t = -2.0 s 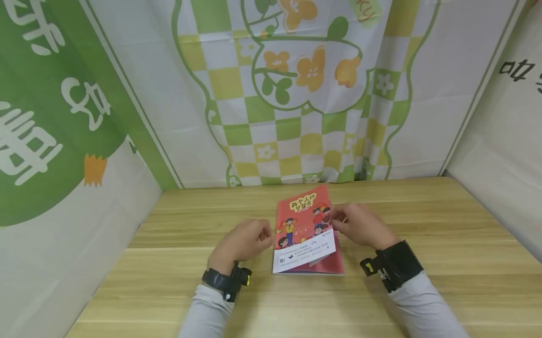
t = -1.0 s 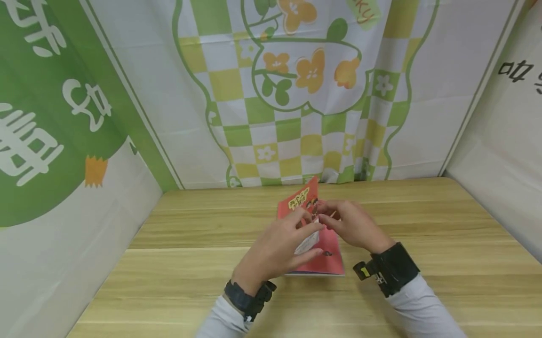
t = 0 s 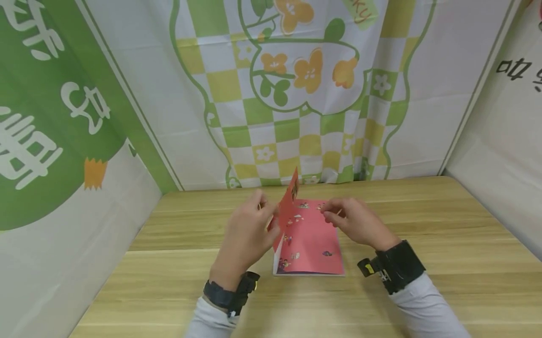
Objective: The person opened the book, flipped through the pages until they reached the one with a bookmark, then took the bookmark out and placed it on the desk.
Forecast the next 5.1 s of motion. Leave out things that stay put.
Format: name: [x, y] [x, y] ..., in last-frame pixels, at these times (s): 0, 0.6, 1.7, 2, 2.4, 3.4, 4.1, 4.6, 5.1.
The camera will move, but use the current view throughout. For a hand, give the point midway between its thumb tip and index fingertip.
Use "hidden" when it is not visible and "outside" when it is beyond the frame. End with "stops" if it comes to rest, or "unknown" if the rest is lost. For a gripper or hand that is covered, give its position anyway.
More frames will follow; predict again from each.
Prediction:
red illustrated book: [305, 235] [293, 234] [284, 235] stops
left hand: [268, 217] [238, 221] [235, 237] stops
right hand: [314, 215] [315, 216] [321, 233] [321, 237] [321, 239] [318, 237] [324, 224] [324, 219] [320, 213]

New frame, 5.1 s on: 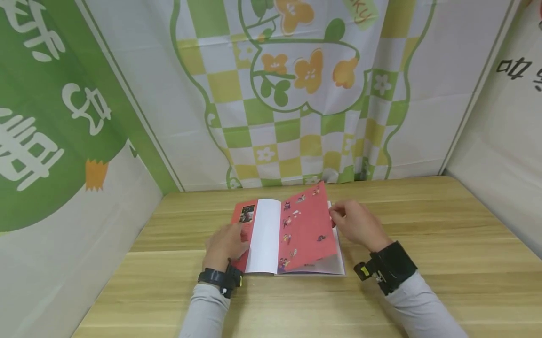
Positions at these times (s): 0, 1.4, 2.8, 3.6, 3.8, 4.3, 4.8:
left hand: [238, 240] [290, 227] [272, 225] [266, 231] [264, 230] [262, 232] [260, 233]
right hand: [321, 213] [296, 219] [315, 218] [318, 221] [320, 224] [320, 226] [319, 235]

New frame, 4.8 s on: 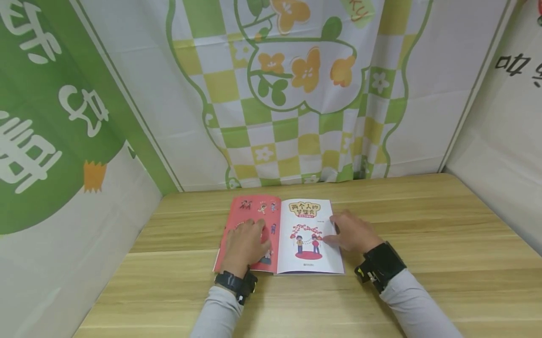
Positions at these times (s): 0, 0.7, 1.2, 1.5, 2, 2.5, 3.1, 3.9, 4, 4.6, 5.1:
right hand: [318, 234] [318, 236] [317, 230] [318, 225] [322, 231] [323, 230] [324, 228] [321, 224] [320, 222] [315, 211] [310, 209]

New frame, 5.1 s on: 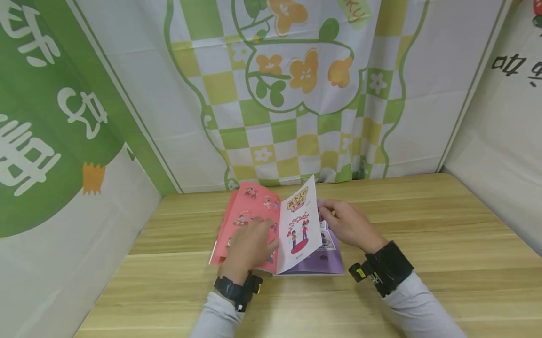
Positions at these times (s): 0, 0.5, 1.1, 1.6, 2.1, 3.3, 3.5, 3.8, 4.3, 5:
left hand: [269, 232] [304, 261] [315, 259] [297, 251] [274, 241] [259, 241] stops
right hand: [309, 210] [307, 209] [304, 211] [304, 214] [304, 216] [317, 231] [318, 236] stops

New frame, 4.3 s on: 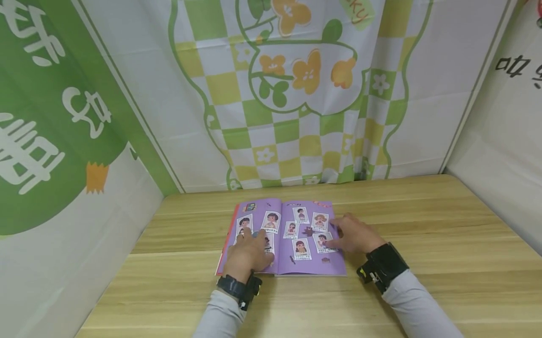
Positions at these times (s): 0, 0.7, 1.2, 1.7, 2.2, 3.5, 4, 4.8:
left hand: [260, 242] [261, 241] [261, 242] [261, 242] [261, 242] [261, 239] [268, 252] [316, 268]
right hand: [319, 237] [318, 239] [319, 239] [318, 233] [318, 232] [315, 207] [305, 210] [299, 212]

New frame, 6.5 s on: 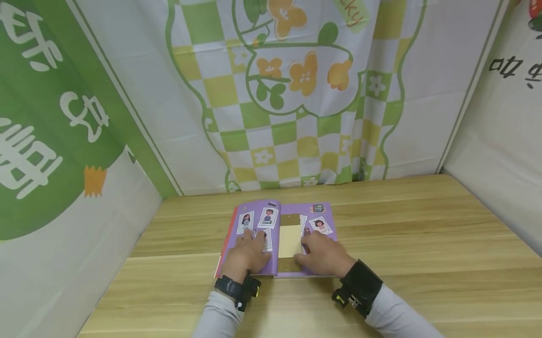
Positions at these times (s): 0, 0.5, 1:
tan and gold bookmark: [290, 242] [289, 240] [338, 212]
left hand: [259, 242] [257, 242] [236, 239]
right hand: [294, 255] [293, 241] [344, 211]

